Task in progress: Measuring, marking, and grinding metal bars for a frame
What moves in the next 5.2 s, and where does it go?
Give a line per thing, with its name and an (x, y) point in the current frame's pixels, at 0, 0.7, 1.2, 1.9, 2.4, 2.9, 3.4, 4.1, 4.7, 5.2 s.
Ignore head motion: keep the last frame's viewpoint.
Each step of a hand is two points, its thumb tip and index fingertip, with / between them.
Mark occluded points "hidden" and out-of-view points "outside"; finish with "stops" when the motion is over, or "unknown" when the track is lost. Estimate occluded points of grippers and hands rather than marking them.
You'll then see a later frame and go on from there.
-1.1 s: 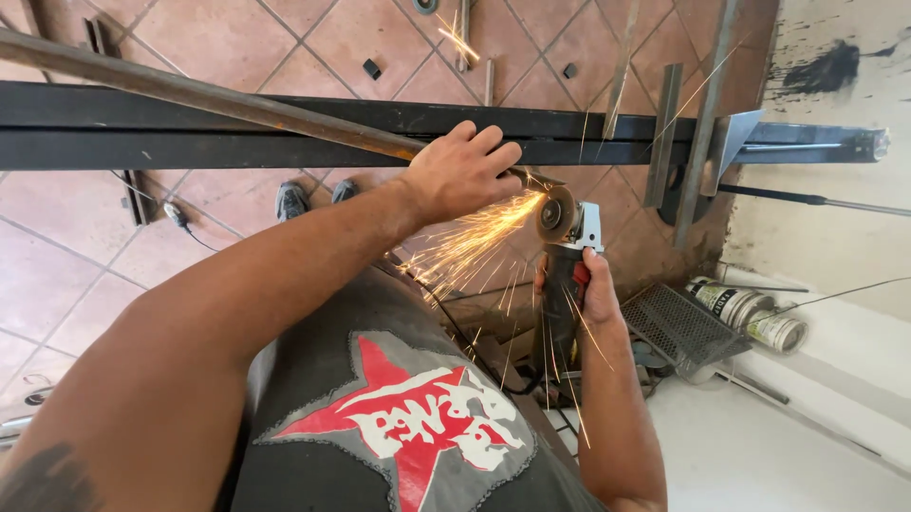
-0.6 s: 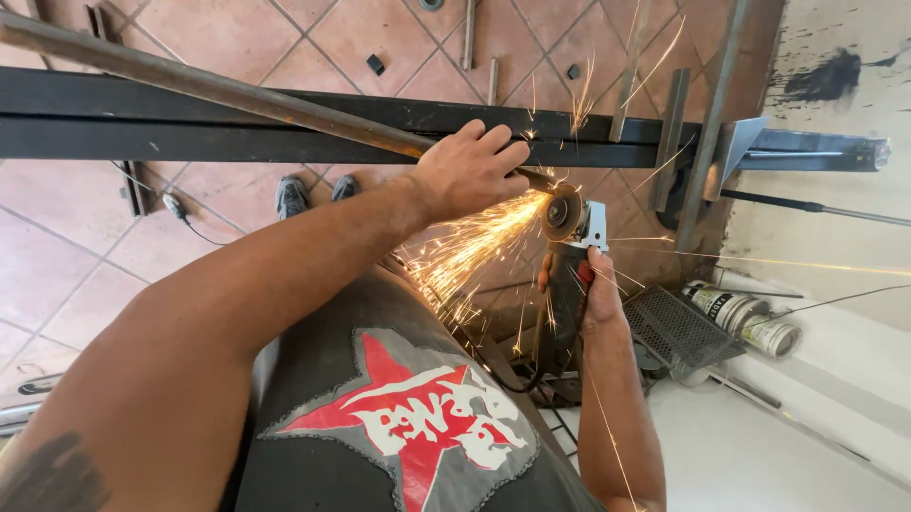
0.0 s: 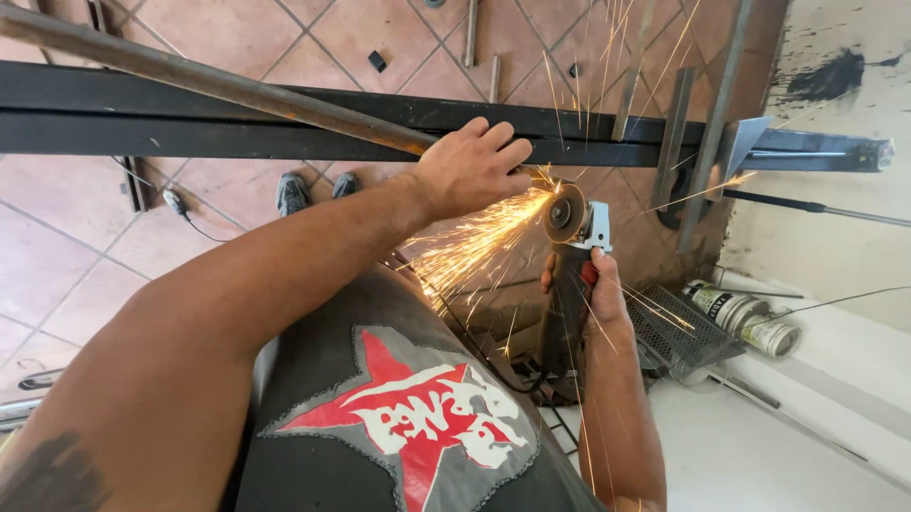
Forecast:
angle grinder: (571, 273) (569, 270) (565, 269) (566, 269) (556, 269) (538, 325) (515, 353) (579, 312) (594, 296) (597, 283)
long rusty angle iron bar: (270, 100) (269, 98) (272, 98) (269, 98) (286, 99) (298, 79) (302, 65) (415, 107) (451, 133) (458, 137)
left hand: (519, 171)/(513, 179) (509, 172)/(511, 181) (518, 169)/(516, 178) (513, 174)/(511, 182) (525, 168)/(514, 175) (514, 170)/(507, 172) (513, 163)/(510, 151) (501, 195)/(502, 175) (508, 149)/(494, 151) (519, 167)/(511, 136)
right hand: (597, 244)/(547, 254) (596, 243)/(548, 254) (582, 240)/(550, 249) (593, 243)/(545, 253) (575, 246)/(548, 252) (559, 305)/(532, 304) (540, 340)/(516, 334) (600, 294)/(578, 288) (602, 273)/(573, 276) (607, 259)/(577, 265)

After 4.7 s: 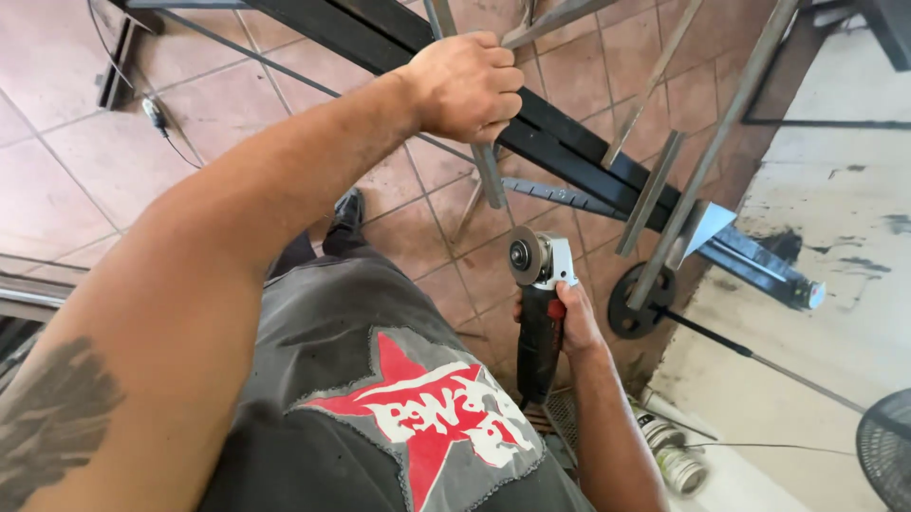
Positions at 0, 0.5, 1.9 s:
left hand: (508, 111)/(494, 108) (511, 138)/(514, 102) (475, 159)/(457, 142)

